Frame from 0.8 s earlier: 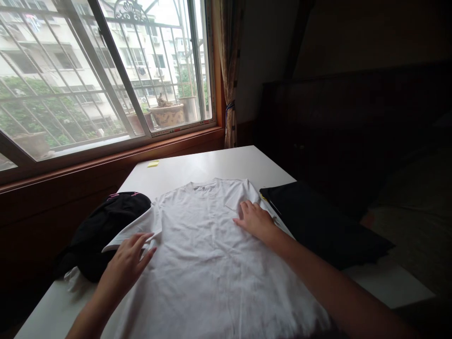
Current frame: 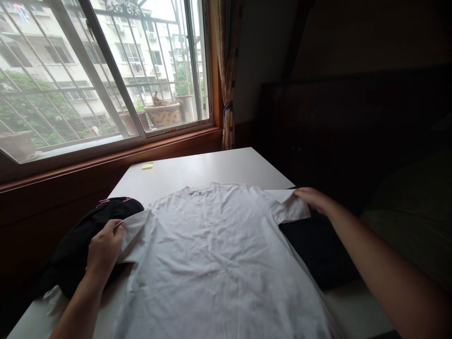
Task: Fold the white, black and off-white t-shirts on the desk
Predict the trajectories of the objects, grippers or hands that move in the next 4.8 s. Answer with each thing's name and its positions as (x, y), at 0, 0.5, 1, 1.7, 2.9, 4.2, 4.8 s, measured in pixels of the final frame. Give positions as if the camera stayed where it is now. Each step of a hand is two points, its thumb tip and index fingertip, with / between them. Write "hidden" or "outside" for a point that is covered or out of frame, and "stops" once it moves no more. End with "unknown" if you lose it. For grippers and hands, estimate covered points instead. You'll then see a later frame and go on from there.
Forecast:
white t-shirt: (218, 264) (212, 260) (210, 257) (206, 253) (209, 252) (208, 250) (207, 240)
left hand: (123, 225)/(122, 224) (83, 204)/(78, 210) (120, 206)/(121, 200) (180, 204)/(173, 196) (179, 202)/(174, 194) (176, 196)/(171, 190) (176, 190)/(171, 184)

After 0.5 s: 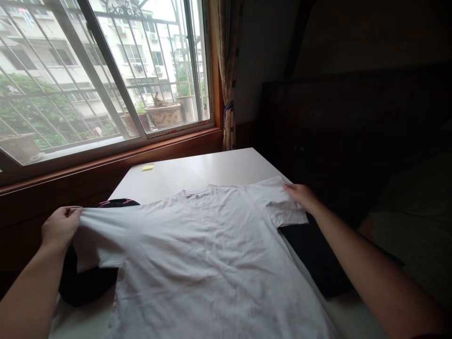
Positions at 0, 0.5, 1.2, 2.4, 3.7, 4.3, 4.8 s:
white t-shirt: (212, 264) (209, 261) (206, 256) (209, 255) (208, 253) (207, 242) (210, 246)
left hand: (82, 207)/(78, 212) (119, 208)/(121, 202) (180, 206)/(173, 198) (179, 203)/(174, 196) (176, 198)/(171, 191) (176, 191)/(172, 185) (177, 209)/(174, 201)
right hand: (285, 188)/(284, 190) (286, 186)/(288, 182) (219, 200)/(221, 191) (233, 191)/(233, 183) (230, 210)/(231, 199) (226, 201)/(228, 191) (226, 201)/(228, 190)

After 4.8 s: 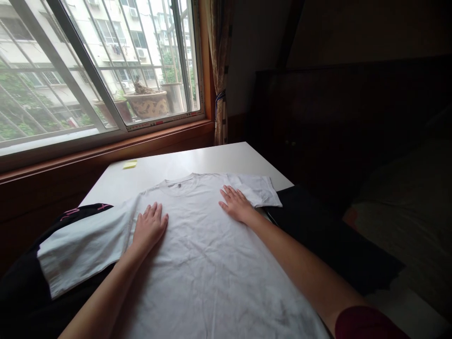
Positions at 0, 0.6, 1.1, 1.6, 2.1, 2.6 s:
left hand: (164, 214)/(160, 205) (161, 205)/(157, 196) (160, 201)/(157, 192) (158, 199)/(155, 192) (159, 229)/(156, 217) (161, 212)/(159, 202)
right hand: (220, 202)/(221, 190) (219, 199)/(220, 188) (235, 196)/(231, 186) (240, 256)/(235, 235) (222, 230)/(220, 213) (218, 213)/(218, 199)

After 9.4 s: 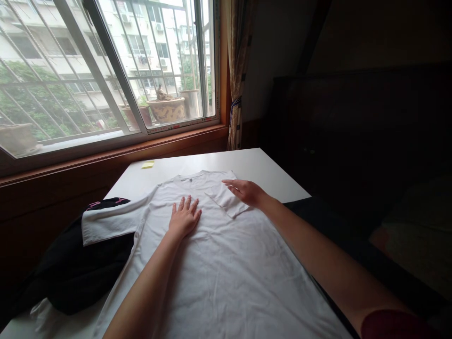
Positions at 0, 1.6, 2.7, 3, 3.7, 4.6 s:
white t-shirt: (213, 254) (208, 277) (204, 298) (203, 299) (207, 283) (206, 281)
right hand: (231, 188)/(224, 182) (273, 303)/(263, 279) outside/(297, 338) (286, 283)/(276, 279) (243, 258)/(243, 252) (295, 223)/(297, 228)

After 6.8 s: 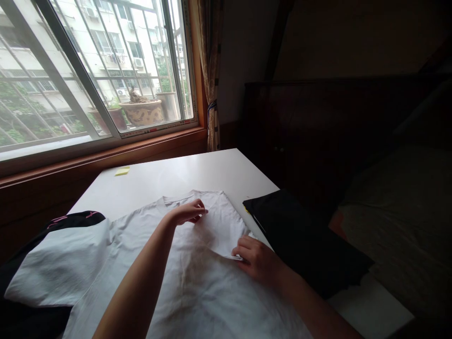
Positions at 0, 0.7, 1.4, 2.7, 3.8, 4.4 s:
white t-shirt: (180, 273) (174, 265) (173, 262) (172, 270) stops
left hand: (208, 213)/(205, 210) (226, 194)/(223, 186) (227, 195)/(229, 187) (235, 216)/(238, 205) (229, 206)/(232, 198) (235, 215)/(236, 202)
right hand: (238, 258)/(235, 258) (238, 261)/(235, 260) (239, 263)/(237, 262) (264, 241)/(257, 240) (238, 283)/(231, 249) (243, 257)/(232, 242)

